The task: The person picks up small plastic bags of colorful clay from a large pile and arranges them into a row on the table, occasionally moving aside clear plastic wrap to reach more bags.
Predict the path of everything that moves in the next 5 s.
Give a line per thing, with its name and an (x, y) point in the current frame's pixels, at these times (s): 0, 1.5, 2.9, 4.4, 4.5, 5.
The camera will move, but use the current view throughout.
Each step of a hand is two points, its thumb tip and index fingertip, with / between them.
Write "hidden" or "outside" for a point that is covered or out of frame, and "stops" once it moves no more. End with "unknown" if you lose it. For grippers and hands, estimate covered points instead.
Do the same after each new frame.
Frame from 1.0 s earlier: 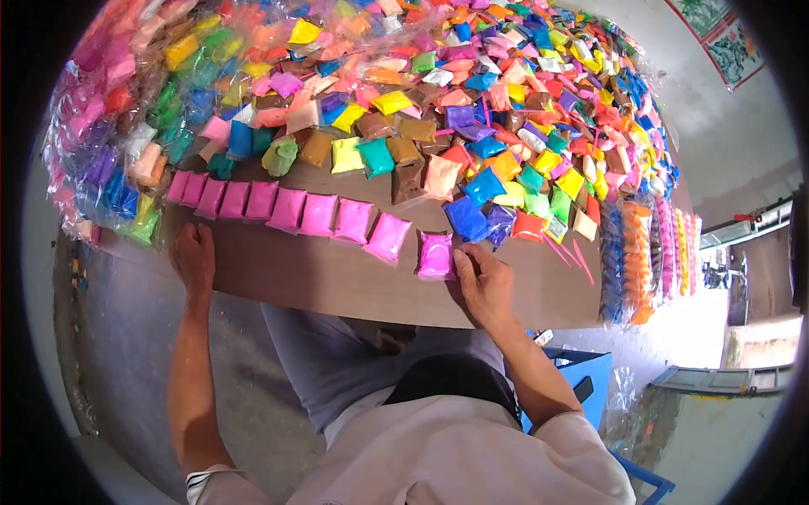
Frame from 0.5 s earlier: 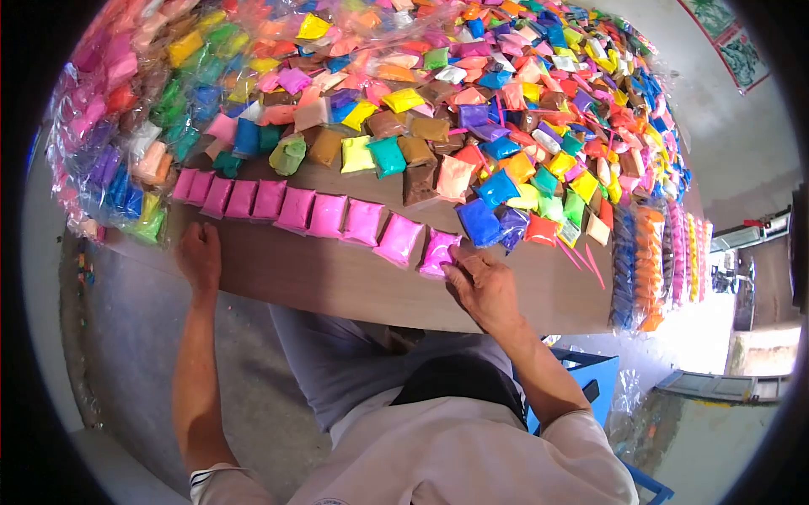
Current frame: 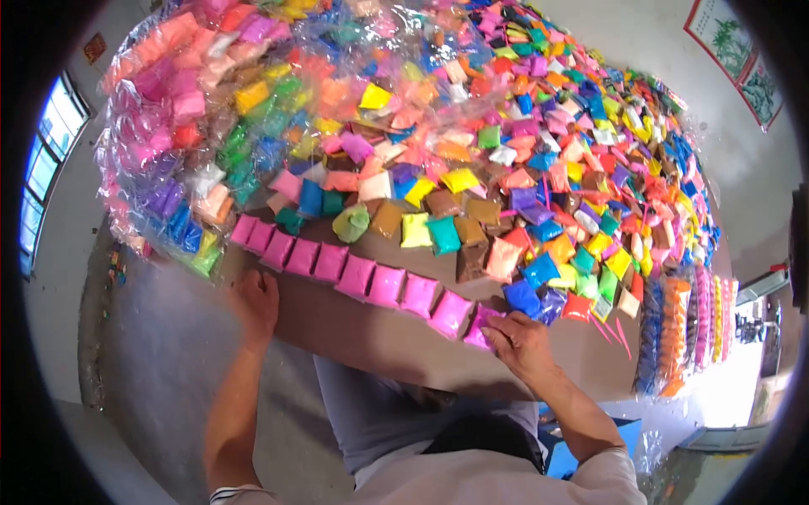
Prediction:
pink clay bag: hidden hidden hidden (513, 202) (536, 215) (593, 264)
pink clay bag: hidden hidden hidden (545, 202) (565, 214) (564, 217)
clear plastic wrap sheet: (423, 82) (378, 53) (398, 59) (472, 72) stops
right hand: (486, 331)/(489, 317) (355, 104)/(361, 102) (364, 108)/(365, 106) (533, 196)/(530, 180) (556, 210)/(553, 195) (627, 222)/(601, 229)

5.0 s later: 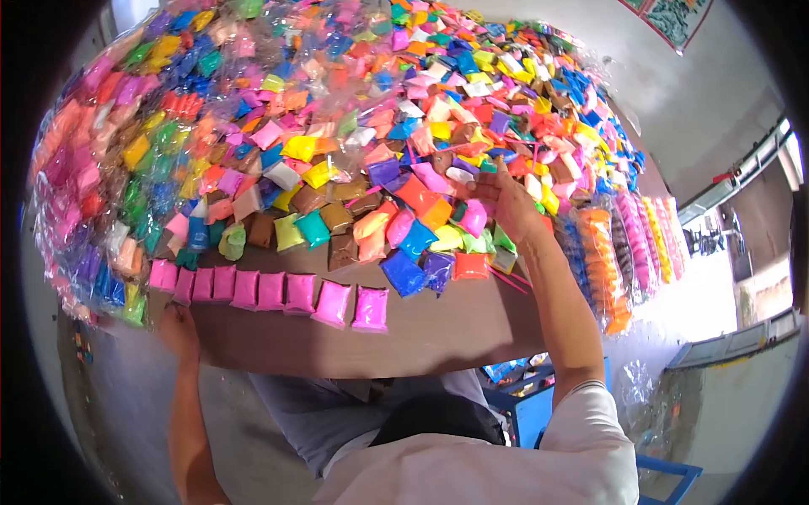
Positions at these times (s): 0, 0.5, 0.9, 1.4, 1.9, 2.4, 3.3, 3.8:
pink clay bag: (473, 217) (473, 217) (501, 248) (515, 235) (500, 216) stops
empty clear plastic bag: hidden hidden hidden hidden (554, 85) (565, 66) (282, 316) (240, 320)
left hand: (180, 306)/(179, 316) (180, 307)/(179, 319) (180, 306)/(179, 317) (179, 308)/(179, 319) (176, 315)/(174, 315) (178, 317)/(175, 325) (298, 320)/(296, 313) (252, 339)/(260, 338)
right hand: (498, 164)/(474, 179) (510, 180)/(502, 185) (508, 255)/(524, 257) (502, 244)/(515, 233) (523, 103)/(536, 88) (589, 74)/(580, 67) (334, 379)/(316, 363) (525, 185)/(521, 194)

